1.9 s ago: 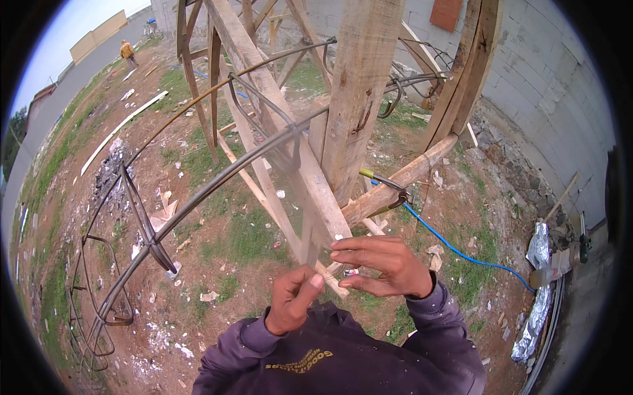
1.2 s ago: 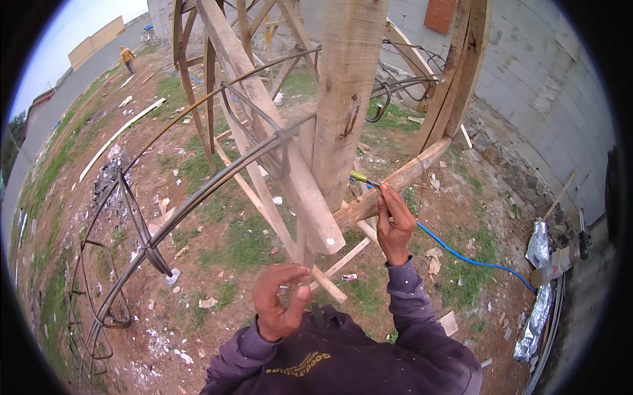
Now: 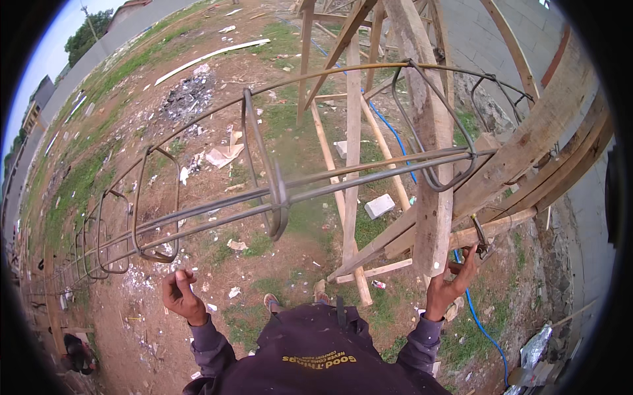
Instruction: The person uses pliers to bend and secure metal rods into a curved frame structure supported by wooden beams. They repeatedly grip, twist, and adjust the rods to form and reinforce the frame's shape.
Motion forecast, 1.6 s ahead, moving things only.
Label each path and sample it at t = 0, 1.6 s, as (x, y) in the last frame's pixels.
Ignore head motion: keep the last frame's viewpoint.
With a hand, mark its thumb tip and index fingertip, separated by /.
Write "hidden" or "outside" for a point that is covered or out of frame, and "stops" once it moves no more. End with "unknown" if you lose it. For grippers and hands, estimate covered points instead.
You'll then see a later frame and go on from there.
long steel rebar cage with stirrups: (277, 197) (202, 205)
left hand: (177, 273)/(182, 273) (87, 263)/(86, 260)
right hand: (448, 261)/(473, 247) (305, 231)/(325, 171)

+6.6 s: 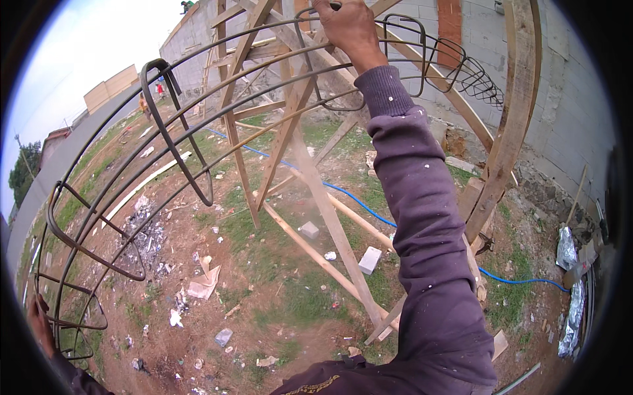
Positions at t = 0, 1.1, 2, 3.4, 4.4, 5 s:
long steel rebar cage with stirrups: hidden hidden hidden hidden (325, 89) (398, 115)
left hand: (39, 299)/(42, 304) (176, 317)/(168, 289) (144, 389)/outside (105, 304)/(122, 318) (102, 320)/(126, 335) (97, 332)/(108, 332)
right hand: outside/(325, 12) (319, 4)/(334, 12) (316, 24)/(329, 24) (294, 47)/(310, 46) (464, 90)/(465, 97) (446, 68)/(437, 73)

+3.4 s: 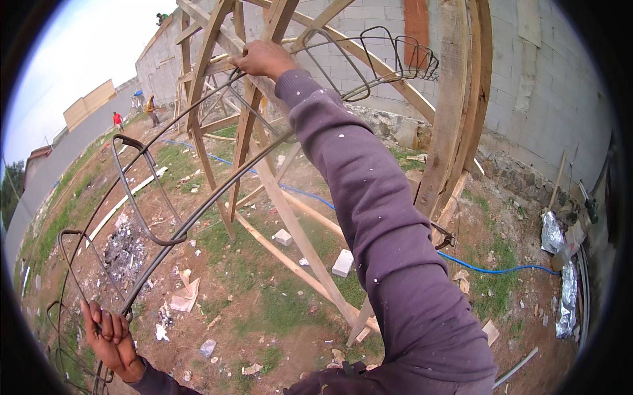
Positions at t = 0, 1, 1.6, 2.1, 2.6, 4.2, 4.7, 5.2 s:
long steel rebar cage with stirrups: hidden (234, 104) (329, 117) (292, 145) (252, 197) outside outside outside
left hand: (79, 306)/(93, 317) (77, 318)/(95, 331) (76, 332)/(85, 332) unknown
right hand: (228, 64)/(247, 60) (414, 84)/(418, 91) (395, 64)/(388, 70) (406, 58)/(408, 64) (410, 73)/(411, 79) unknown

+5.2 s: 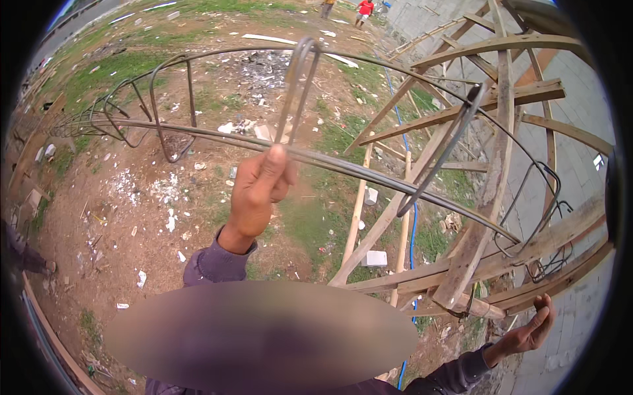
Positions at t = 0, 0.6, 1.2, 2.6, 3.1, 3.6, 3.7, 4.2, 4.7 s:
long steel rebar cage with stirrups: (206, 140) (306, 154) (168, 139) (112, 104) stops
left hand: (271, 146)/(289, 182) (271, 142)/(288, 174) (305, 172)/(311, 171) outside (60, 352)/(63, 351) (77, 369)/(81, 369) (74, 366)/(77, 367) unknown
right hand: (545, 308)/(544, 296) (335, 312)/(340, 308) (278, 289)/(280, 286) (174, 356)/(176, 351) (104, 321)/(111, 319) (56, 271)/(60, 273) (44, 264)/(49, 266) (35, 239)/(39, 243) unknown

